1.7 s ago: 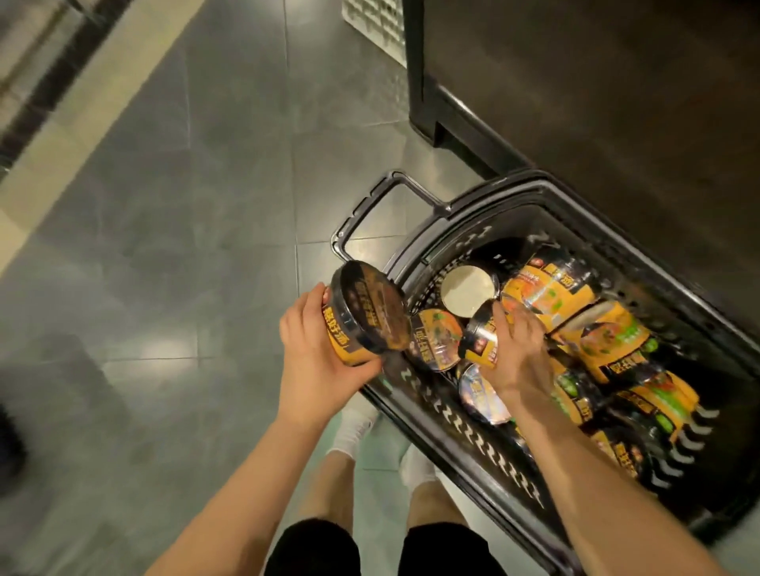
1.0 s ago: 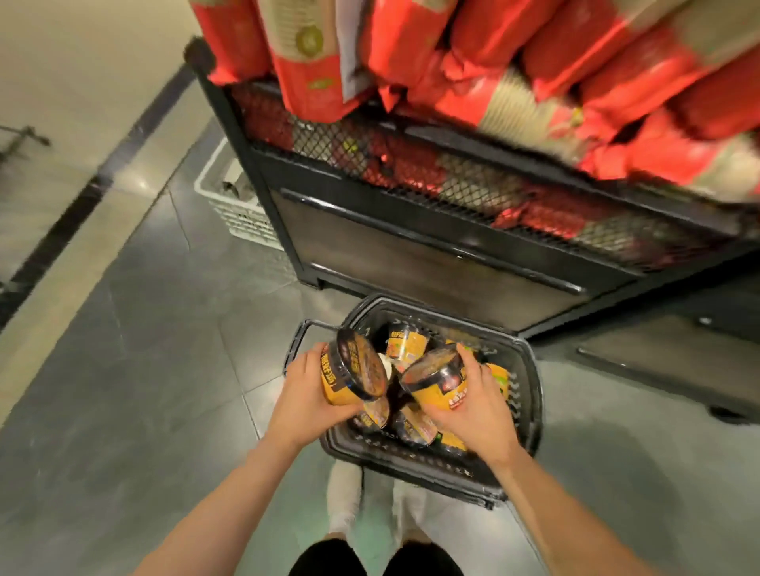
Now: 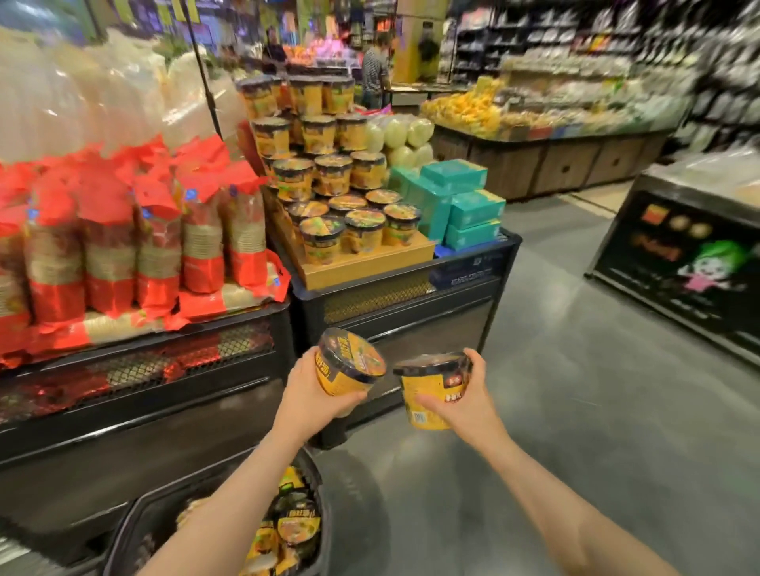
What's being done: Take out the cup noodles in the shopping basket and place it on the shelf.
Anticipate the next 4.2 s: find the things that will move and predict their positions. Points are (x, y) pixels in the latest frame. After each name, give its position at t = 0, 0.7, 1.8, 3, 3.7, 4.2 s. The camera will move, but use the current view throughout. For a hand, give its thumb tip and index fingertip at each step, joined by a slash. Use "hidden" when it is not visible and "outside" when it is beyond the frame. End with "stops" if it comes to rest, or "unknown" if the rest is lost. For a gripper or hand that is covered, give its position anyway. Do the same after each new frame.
yellow cup noodles with black lid: (432, 390) (469, 297) (320, 179) (308, 190) stops
yellow cup noodles with black lid: (348, 363) (384, 288) (289, 214) (357, 203) (346, 191) (347, 189)
left hand: (368, 396)/(332, 347) (408, 303)/(378, 265) (331, 203)/(293, 194) (376, 203)/(348, 182) (346, 222)/(331, 218) (345, 219)/(329, 210)
right hand: (414, 401)/(459, 347) (457, 305)/(490, 267) (318, 187)/(326, 161) (369, 195)/(365, 176) (345, 184)/(355, 165) (351, 179)/(367, 156)

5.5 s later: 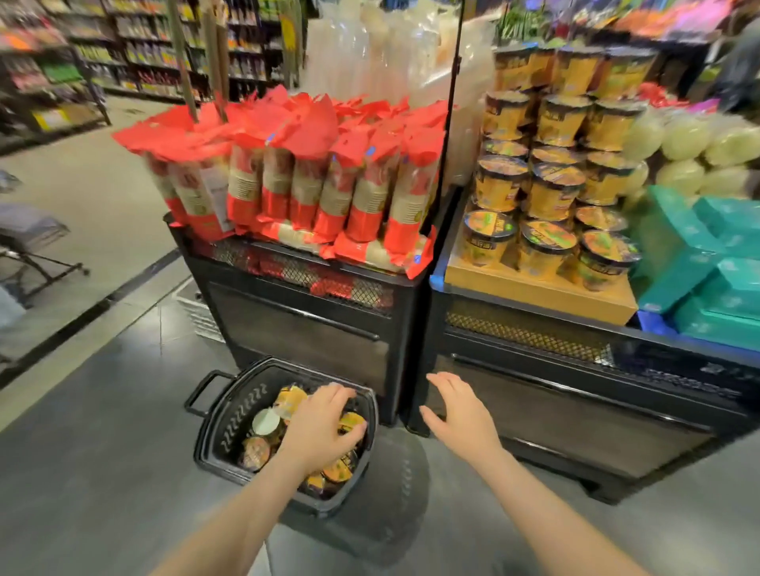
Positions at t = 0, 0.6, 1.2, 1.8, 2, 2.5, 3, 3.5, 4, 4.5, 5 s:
yellow cup noodles with black lid: (291, 401) (291, 401) (291, 401) (291, 396) (290, 397) (271, 360) (295, 361) (427, 474) (537, 454) (612, 364) (640, 263)
yellow cup noodles with green label: hidden (320, 410) (320, 410) (323, 414) (322, 414) (311, 381) (340, 413) outside (650, 561) (717, 416) (717, 286)
left hand: (365, 422)/(355, 398) (176, 445)/(179, 427) (239, 368)/(238, 365) (296, 403)/(279, 382) (296, 404)/(279, 383) (272, 370)/(265, 340) (288, 381)/(310, 328) (414, 511)/(449, 421) (535, 496)/(559, 399) (623, 391)/(618, 315) (651, 286)/(635, 220)
right hand: (422, 405)/(428, 372) (272, 451)/(298, 424) (289, 392)/(311, 376) (305, 428)/(329, 406) (305, 426)/(328, 401) (290, 390)/(323, 371) (302, 412)/(363, 404) outside (605, 562)/(708, 559) (693, 417)/outside (702, 296)/(749, 265)

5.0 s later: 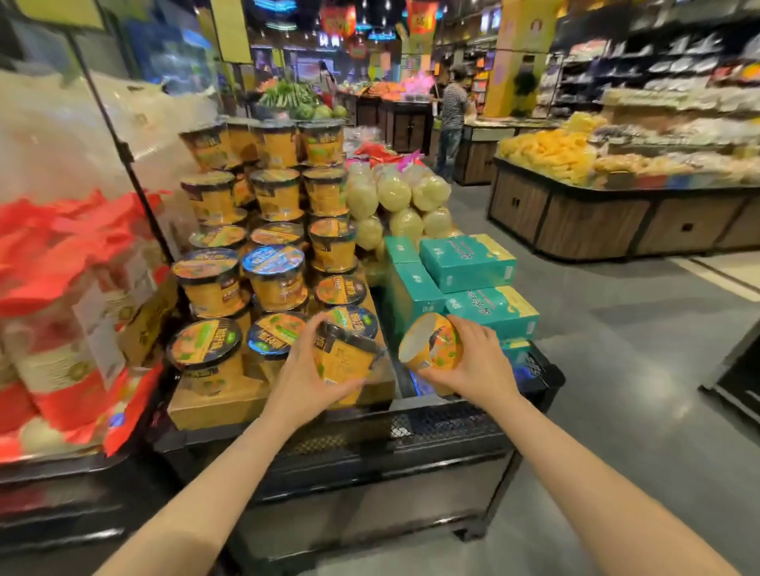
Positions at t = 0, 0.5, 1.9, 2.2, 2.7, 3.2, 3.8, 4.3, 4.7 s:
yellow cup noodles with black lid: (346, 359) (289, 312) (265, 298) (265, 304) (304, 296) (273, 306) (189, 316) stops
yellow cup noodles with green label: (432, 346) (375, 288) (338, 254) (337, 264) stops
left hand: (366, 380)/(327, 310) (311, 322)/(253, 272) (293, 302)/(224, 262) (292, 311)/(224, 266) (326, 305)/(265, 263) (213, 344)/(175, 329) (181, 381)/(174, 355) (174, 372)/(163, 344) (178, 424)/(160, 396)
right hand: (417, 369)/(447, 318) (370, 310)/(384, 259) (344, 252)/(334, 233) (341, 271)/(330, 255) (316, 286)/(305, 258) (269, 291)/(269, 275) (177, 330)/(196, 289) (185, 325)/(214, 276) (234, 388)/(243, 348)

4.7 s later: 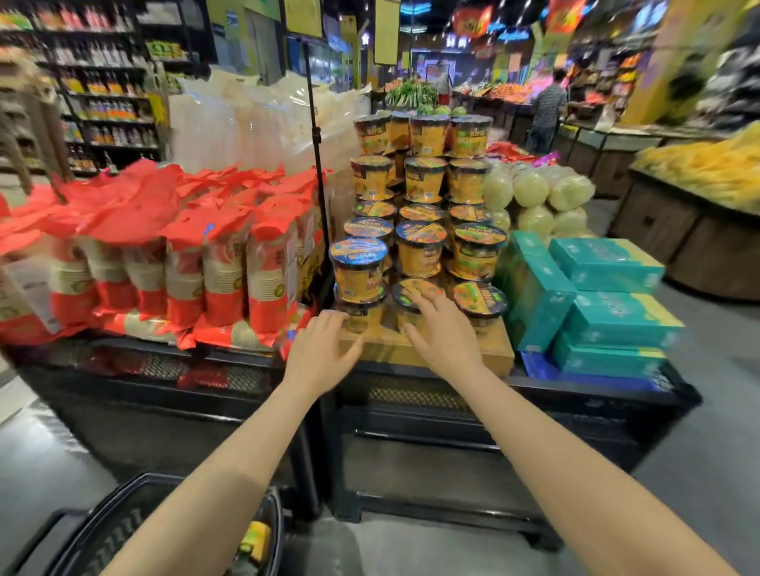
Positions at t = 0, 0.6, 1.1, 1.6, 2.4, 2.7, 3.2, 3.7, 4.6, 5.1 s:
yellow cup noodles with green label: hidden hidden outside outside outside outside (170, 550) (170, 549) (165, 483) (311, 560)
yellow cup noodles with green label: hidden hidden (248, 547) (248, 547) (248, 547) (248, 547) (248, 547) (243, 541) (256, 558) outside
left hand: (359, 340)/(347, 317) (309, 513)/(301, 459) outside/(52, 537) (12, 544)/(32, 500) (154, 559)/(165, 539) outside/(202, 545) (175, 549)/(175, 517) (171, 553)/(166, 517) (161, 510)/(196, 432) outside/(341, 475)
right hand: (405, 322)/(412, 295) (385, 493)/(392, 446) outside/(175, 520) (116, 523)/(144, 486) (174, 572)/(219, 556) outside (215, 545)/(252, 533) (224, 543)/(264, 519) (223, 562)/(294, 538) outside

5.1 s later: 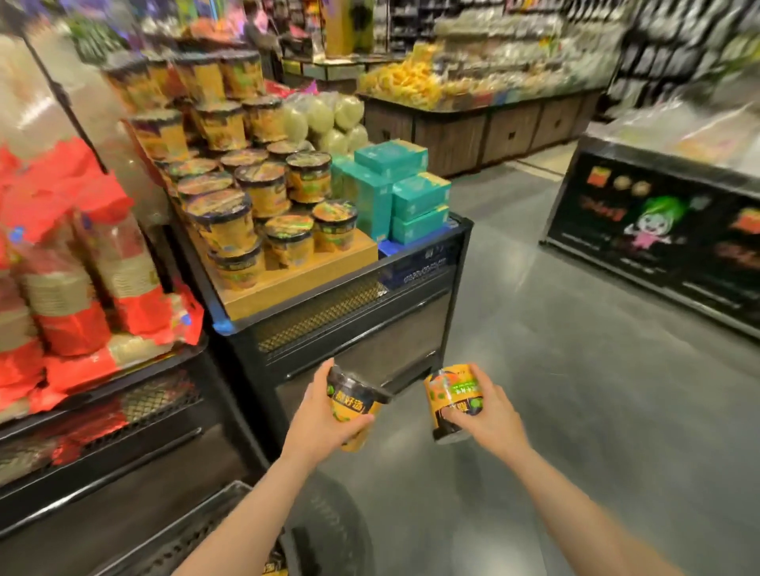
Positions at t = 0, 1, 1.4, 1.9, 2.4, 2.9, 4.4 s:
yellow cup noodles with green label: (354, 404) (317, 209) (300, 189) (288, 200) stops
yellow cup noodles with green label: (455, 400) (401, 217) (381, 195) (377, 196) (380, 196) (417, 225) (332, 185)
left hand: (377, 419)/(333, 357) (334, 209)/(287, 181) (318, 188)/(266, 165) (305, 212)/(290, 191) (313, 213)/(297, 184) (410, 242)/(407, 196) (308, 184)/(288, 182)
right hand: (445, 410)/(471, 361) (395, 223)/(407, 192) (377, 202)/(382, 171) (374, 203)/(377, 171) (377, 203)/(380, 170) (412, 214)/(415, 193) (326, 194)/(330, 167)

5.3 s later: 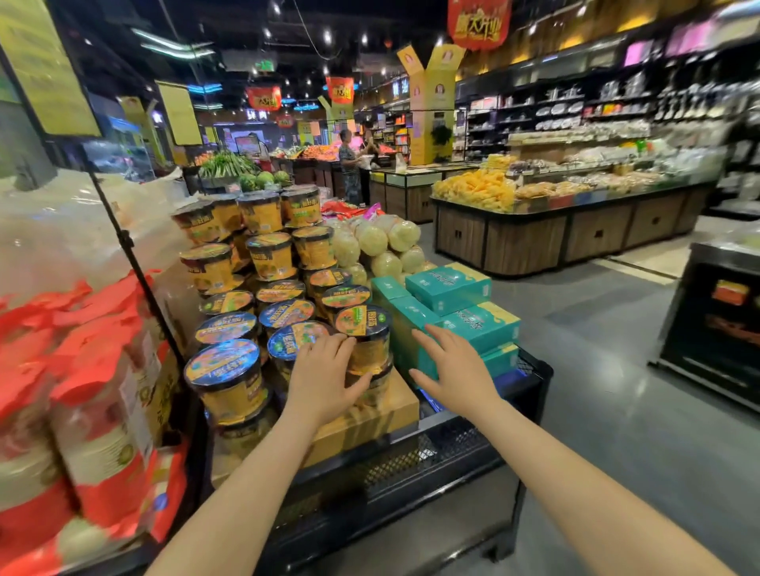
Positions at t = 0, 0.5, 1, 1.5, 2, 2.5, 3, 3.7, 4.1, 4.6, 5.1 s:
left hand: (367, 372)/(348, 345) (383, 543)/(351, 491) outside unknown
right hand: (411, 368)/(416, 329) (461, 510)/(460, 444) outside outside outside outside outside outside outside outside outside

